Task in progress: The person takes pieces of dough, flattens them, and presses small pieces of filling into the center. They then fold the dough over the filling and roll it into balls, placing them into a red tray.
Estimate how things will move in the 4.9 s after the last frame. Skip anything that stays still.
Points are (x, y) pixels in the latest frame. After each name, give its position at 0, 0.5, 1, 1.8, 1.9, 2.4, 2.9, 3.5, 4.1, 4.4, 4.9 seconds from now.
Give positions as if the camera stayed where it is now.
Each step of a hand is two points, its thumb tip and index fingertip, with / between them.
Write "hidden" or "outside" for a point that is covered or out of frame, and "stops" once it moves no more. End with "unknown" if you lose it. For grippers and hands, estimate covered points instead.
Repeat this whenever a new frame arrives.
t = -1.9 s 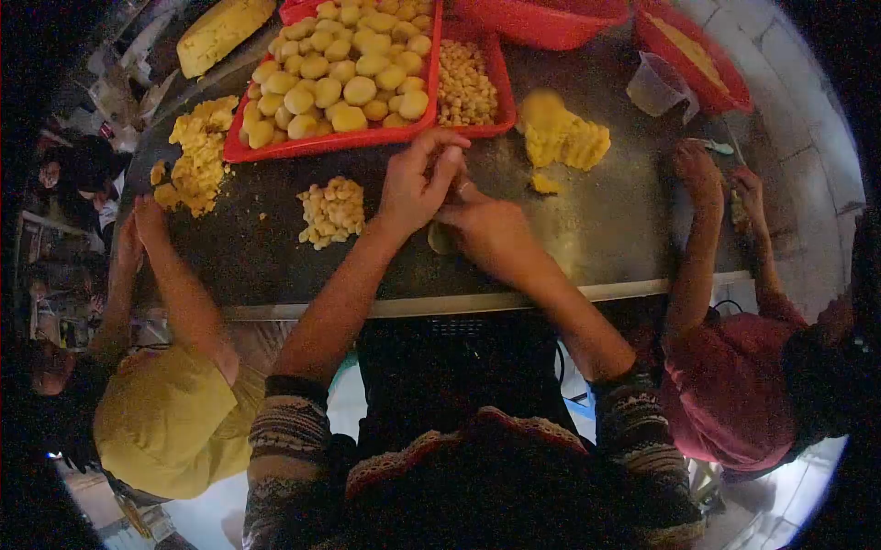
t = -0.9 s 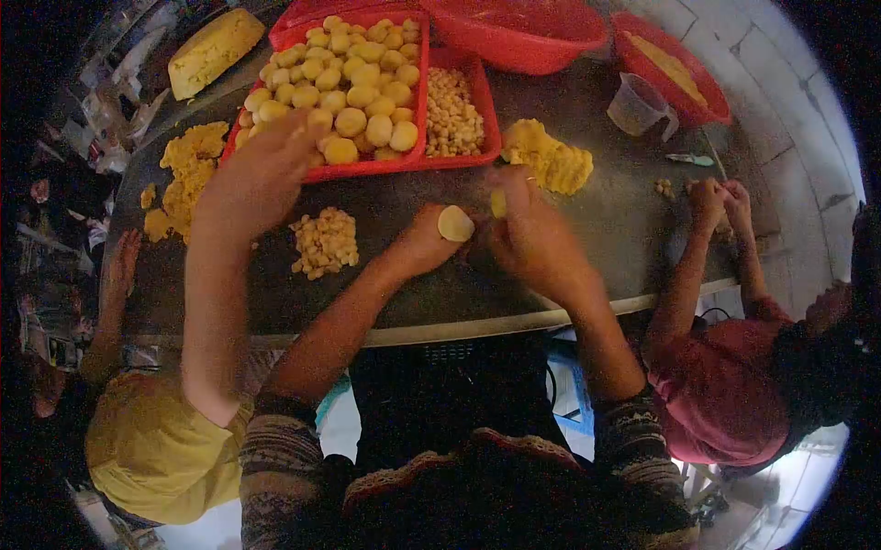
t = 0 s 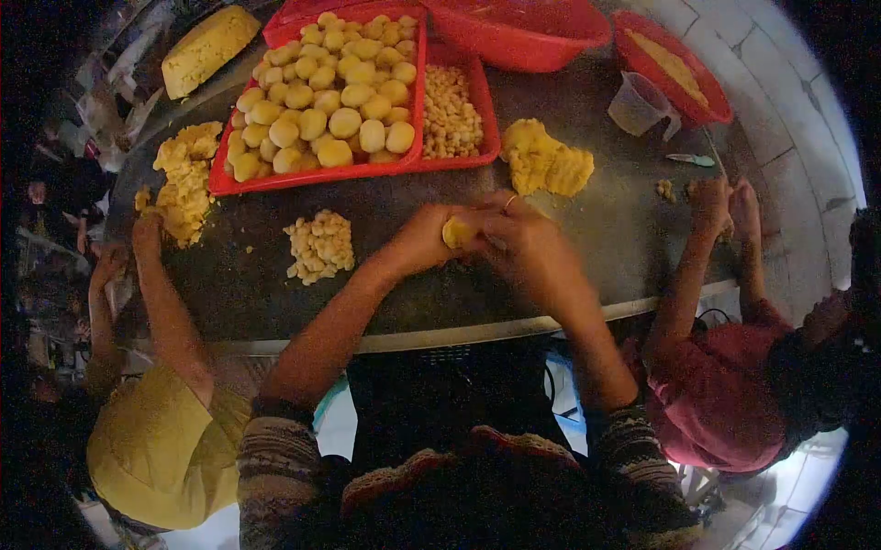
dough wrapper formed into a filled ball: (456, 232) (455, 237) (463, 230) (460, 235) (459, 234) (454, 233) (458, 235) (456, 234) (452, 228) (450, 224) (450, 205)
left hand: (474, 250)/(478, 235) (475, 255)/(478, 228) (477, 253)/(480, 221) (481, 260)/(485, 223) (480, 263)/(485, 226) (477, 259)/(480, 224) (480, 258)/(485, 223) (477, 260)/(482, 222) (472, 243)/(475, 220) (470, 241)/(480, 209) (474, 208)/(474, 208)
right hand: (475, 241)/(468, 225) (470, 240)/(464, 228) (475, 240)/(470, 227) (478, 239)/(469, 227) (472, 242)/(464, 230) (471, 240)/(464, 226) (478, 236)/(473, 229) (472, 240)/(464, 229) (487, 252)/(457, 209) (488, 247)/(456, 201) (535, 218)/(526, 199)

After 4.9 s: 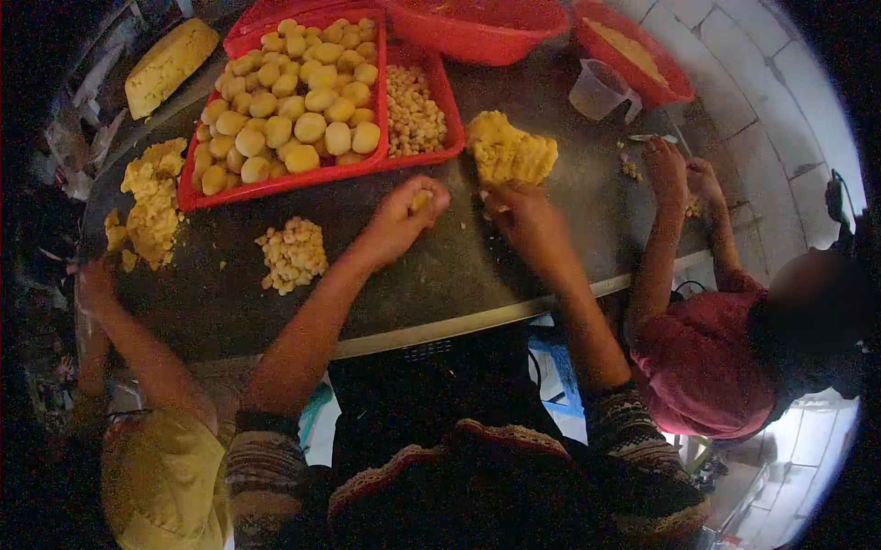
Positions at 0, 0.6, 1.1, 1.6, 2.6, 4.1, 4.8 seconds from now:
dough wrapper formed into a filled ball: (420, 201) (407, 194) (410, 210) (411, 204) (414, 202) (428, 247) (340, 168)
portion of yellow filling: hidden hidden hidden hidden (552, 181) (575, 187) (563, 185)
left hand: (444, 201)/(443, 201) (424, 179)/(432, 189) (412, 172)/(423, 202) (415, 172)/(426, 201) (443, 192)/(447, 202) (430, 277)/(438, 232) (466, 277)/(470, 249)
right hand: (504, 207)/(494, 190) (482, 179)/(477, 166) (496, 194)/(500, 184) (503, 217)/(490, 195) (566, 152)/(544, 161) (586, 153)/(581, 180) (580, 160)/(566, 160)

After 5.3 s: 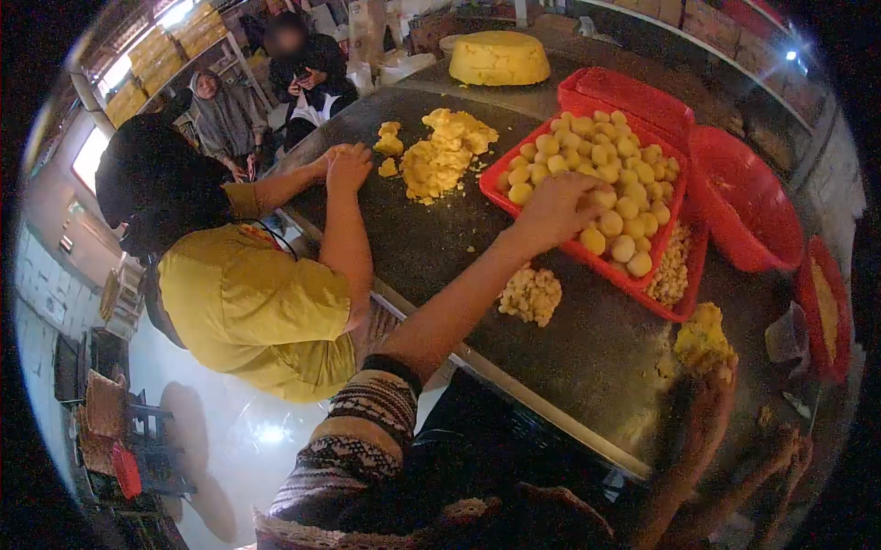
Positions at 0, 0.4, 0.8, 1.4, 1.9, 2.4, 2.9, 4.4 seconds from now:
dough wrapper formed into a filled ball: (602, 197) (586, 183) (584, 181) stops
portion of yellow filling: (721, 371) (719, 372) (717, 379) (714, 395) (717, 389) (718, 390) (714, 379) hidden
small pale dough piece: hidden hidden hidden hidden hidden (510, 271) hidden (598, 380)
left hand: (604, 211)/(607, 189) (585, 194)/(582, 173) (576, 194)/(574, 166) (502, 283)/(507, 268) (507, 285)/(503, 277) (507, 273)/(512, 262) (591, 390)/(598, 375) (655, 360)/(658, 348)
right hand: (723, 372)/(730, 353) (719, 374)/(725, 355) (734, 372)/(728, 355) (741, 372)/(729, 379) (740, 372)/(730, 375) (737, 367)/(726, 373) (732, 373)/(724, 358) (711, 371)/(701, 373)

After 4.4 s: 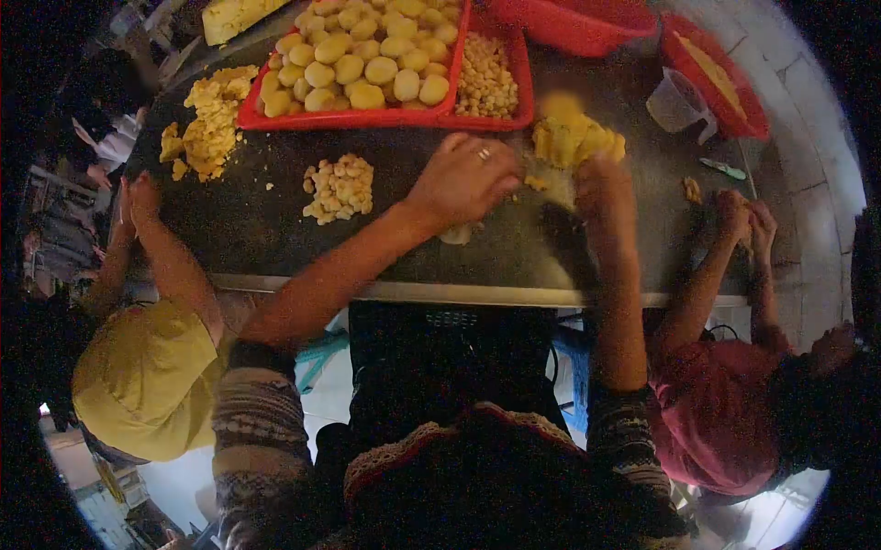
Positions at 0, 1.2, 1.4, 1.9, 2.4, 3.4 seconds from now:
small pale dough piece: (456, 234) (486, 200) (494, 197) (475, 186) (479, 157) (463, 193)
left hand: (509, 179)/(507, 164) (494, 207)/(498, 202) (495, 196)/(500, 191) (481, 146)/(486, 179) (492, 175)/(493, 179) (492, 206)/(502, 188)
right hand: (591, 160)/(579, 168) (499, 201)/(498, 170) (505, 188)/(504, 147) (497, 177)/(504, 167) (486, 171)/(489, 156) (472, 186)/(469, 158)

